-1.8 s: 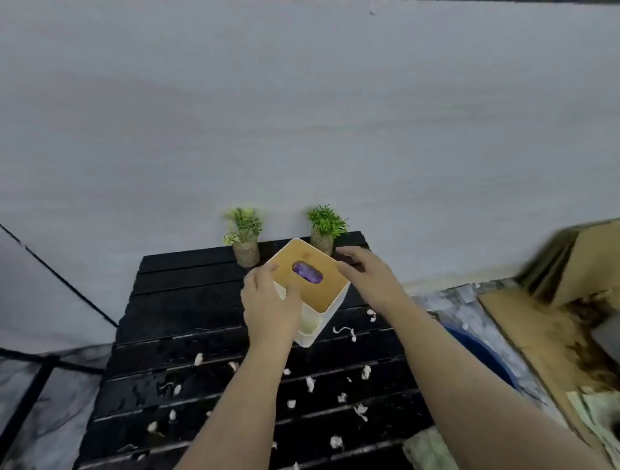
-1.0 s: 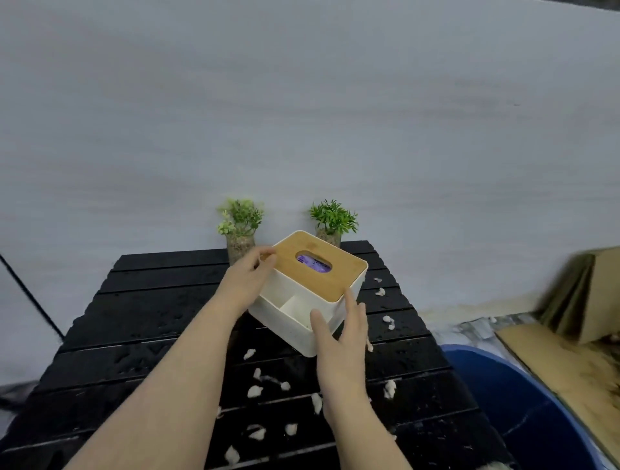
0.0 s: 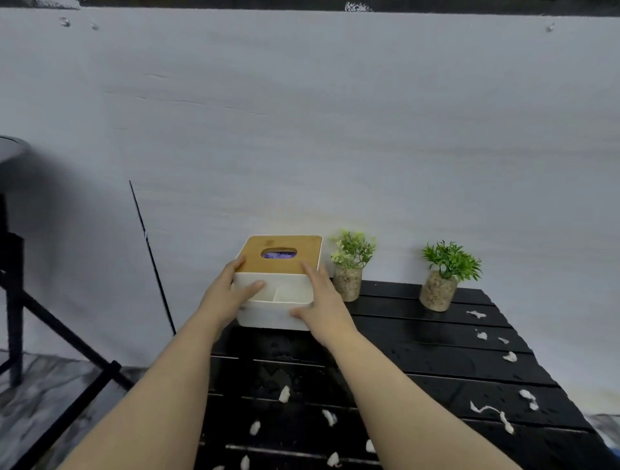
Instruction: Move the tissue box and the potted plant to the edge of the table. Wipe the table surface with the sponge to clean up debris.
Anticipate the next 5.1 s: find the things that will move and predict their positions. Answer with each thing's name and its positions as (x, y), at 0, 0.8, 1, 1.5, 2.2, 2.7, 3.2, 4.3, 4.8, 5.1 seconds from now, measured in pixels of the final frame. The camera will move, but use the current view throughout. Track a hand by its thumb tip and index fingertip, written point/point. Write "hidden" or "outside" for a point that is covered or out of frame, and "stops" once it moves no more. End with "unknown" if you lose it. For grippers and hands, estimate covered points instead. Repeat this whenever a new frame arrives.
light green potted plant: (350, 266) (358, 263) (351, 263) (347, 263) (337, 267) stops
dark green potted plant: (445, 276) (449, 273) (442, 270) (428, 270) (374, 271) stops
white paper scraps: (329, 426) (329, 426) (329, 426) (329, 426) (329, 426) (329, 426) (329, 426) outside outside outside
left hand: (265, 279)/(245, 255) (368, 267)/(346, 252) (365, 278)/(328, 265) (361, 280)/(340, 266) (341, 292)/(322, 273) outside outside outside outside outside
right hand: (291, 310)/(301, 260) (434, 291)/(448, 290) (426, 283)/(454, 272) (410, 282)/(430, 273) (385, 298)/(403, 278) outside outside outside outside outside

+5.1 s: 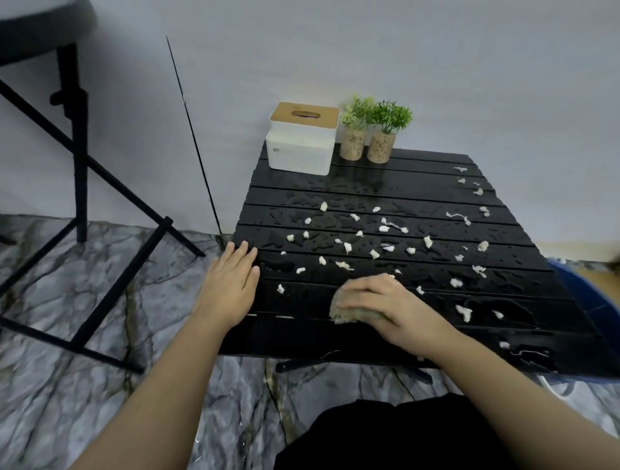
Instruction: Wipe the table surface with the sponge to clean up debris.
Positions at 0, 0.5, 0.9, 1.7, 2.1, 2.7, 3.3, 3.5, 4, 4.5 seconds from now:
grey-green sponge: (351, 307) (363, 296) (304, 271) (364, 256) (305, 240) (309, 223) (315, 206) (381, 226) (371, 208) (365, 232)
white paper scraps: (397, 252) (401, 251) (402, 252) (420, 262) (415, 249) (427, 247) (424, 257) (406, 275) (392, 275) (393, 278)
left hand: (255, 264)/(253, 244) (255, 267)/(253, 241) (255, 249)/(254, 229) (267, 239)/(265, 217) (266, 228)/(266, 212) (284, 218)/(280, 199) (284, 218)/(280, 200) (288, 216)/(283, 198) (344, 226)/(338, 206) (340, 227)/(335, 209)
right hand: (356, 310)/(336, 301) (372, 302)/(352, 295) (319, 275)/(292, 274) (378, 260)/(354, 260) (317, 244)/(295, 245) (320, 227)/(298, 225) (323, 209)/(305, 207) (389, 230)/(370, 228) (375, 212)/(356, 209) (372, 233)/(347, 237)

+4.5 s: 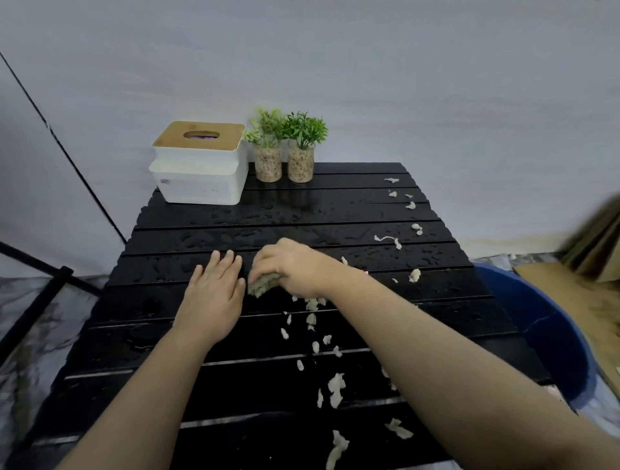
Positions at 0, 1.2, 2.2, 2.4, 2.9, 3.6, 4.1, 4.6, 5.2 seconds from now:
grey-green sponge: (264, 282) (279, 286) (357, 278) (318, 297) (346, 299) (356, 373) (414, 302) (392, 304) (357, 270)
white paper scraps: (318, 325) (368, 310) (395, 301) (410, 308) (410, 300) (420, 313) (424, 287) (410, 282) (421, 287)
left hand: (241, 273)/(238, 249) (240, 327)/(233, 293) (216, 356)/(209, 315) (218, 355)/(211, 316) (247, 379)/(242, 335) (288, 374)/(281, 330) (345, 348)/(334, 308) (319, 336)/(310, 300) (228, 307)/(223, 277)
right hand: (284, 275)/(253, 284) (301, 283)/(266, 290) (372, 286)/(357, 260) (332, 310)/(307, 277) (358, 308)/(333, 285) (370, 394)/(335, 368) (423, 300)/(401, 285) (397, 316)/(385, 299) (360, 273)/(356, 260)

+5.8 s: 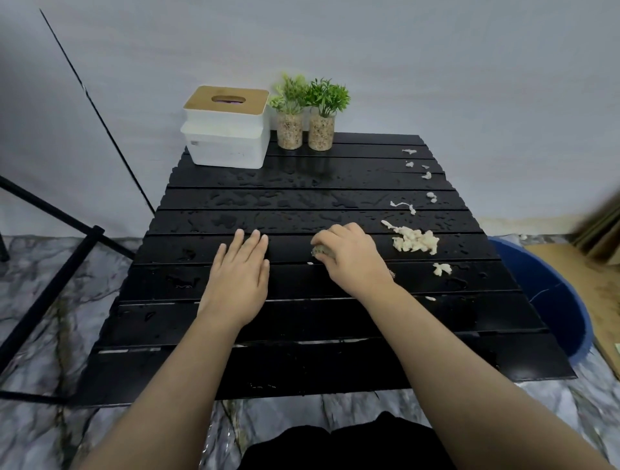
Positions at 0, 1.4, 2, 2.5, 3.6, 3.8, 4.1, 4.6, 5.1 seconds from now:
grey-green sponge: (324, 252) (370, 249) (293, 261) (333, 259) (443, 260) (418, 320) (439, 261) (399, 256) (400, 231)
white paper scraps: (414, 239) (414, 239) (414, 239) (414, 239) (414, 239) (414, 239) (414, 239) (416, 235) (424, 224)
left hand: (263, 256)/(261, 229) (258, 255)/(256, 230) (258, 256)/(252, 230) (260, 255)/(252, 229) (347, 263)/(342, 235) (366, 258)/(359, 231) (366, 259)/(358, 232) (352, 213)/(348, 195) (365, 184)/(359, 168)
right hand: (317, 255)/(316, 246) (352, 244)/(354, 242) (300, 267)/(292, 247) (314, 257)/(323, 245) (443, 262)/(438, 247) (412, 334)/(406, 312) (449, 273)/(437, 254) (405, 269)/(397, 249) (406, 240)/(397, 222)

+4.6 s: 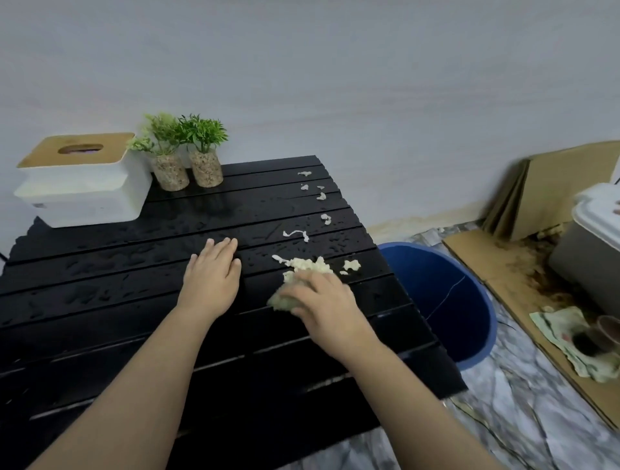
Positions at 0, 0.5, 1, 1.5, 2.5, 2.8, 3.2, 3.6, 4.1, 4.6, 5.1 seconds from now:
grey-green sponge: (287, 298) (282, 270) (304, 161) (310, 212) (314, 222) (323, 208) (304, 247) (284, 263) (262, 288) (322, 244) (325, 253)
white paper scraps: (308, 266) (315, 252) (314, 259) (314, 259) (316, 266) (318, 265) (323, 271) (330, 273) (332, 261) (370, 261) (379, 253)
left hand: (235, 257)/(233, 236) (252, 220)/(246, 202) (257, 209)/(251, 189) (259, 212)/(254, 192) (258, 212)/(253, 194) (256, 210)/(253, 195) (253, 262)/(243, 237) (253, 260)/(245, 236) (222, 269)/(218, 246) (266, 256)/(260, 235) (239, 253)/(234, 232)
right hand: (296, 310)/(283, 290) (290, 279)/(278, 261) (305, 162)/(302, 152) (313, 211)/(301, 205) (320, 227)/(308, 215) (326, 212)/(317, 201) (308, 248)/(293, 243) (295, 259)/(282, 263) (262, 308)/(252, 291) (315, 270)/(318, 247) (326, 272)/(324, 250)

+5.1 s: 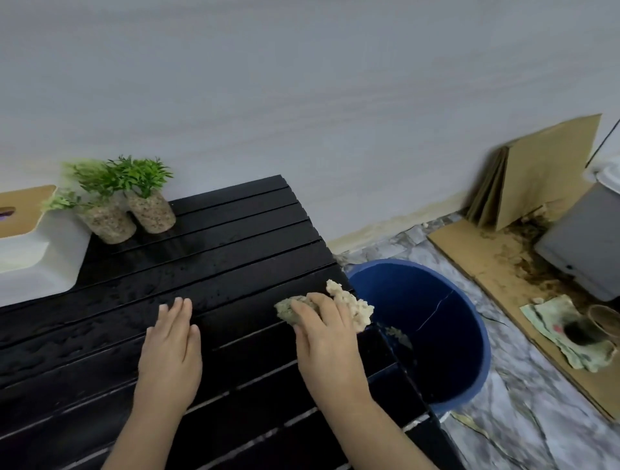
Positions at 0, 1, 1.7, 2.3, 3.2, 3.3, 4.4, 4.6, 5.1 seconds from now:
grey-green sponge: (294, 309) (298, 289) (348, 275) (364, 275) (355, 285) (366, 296) outside outside outside
white paper scraps: (353, 309) (361, 311) (422, 345) hidden hidden hidden hidden hidden hidden
left hand: (193, 322)/(187, 293) (237, 310)/(225, 284) (273, 313)/(259, 285) (258, 330)/(250, 300) (236, 361)/(227, 323) (235, 383)/(224, 340) outside outside outside
right hand: (296, 331)/(291, 307) (306, 312)/(297, 292) (355, 304)/(348, 281) (381, 285)/(374, 268) (358, 294)/(355, 270) (368, 302)/(366, 276) outside outside/(237, 468) outside

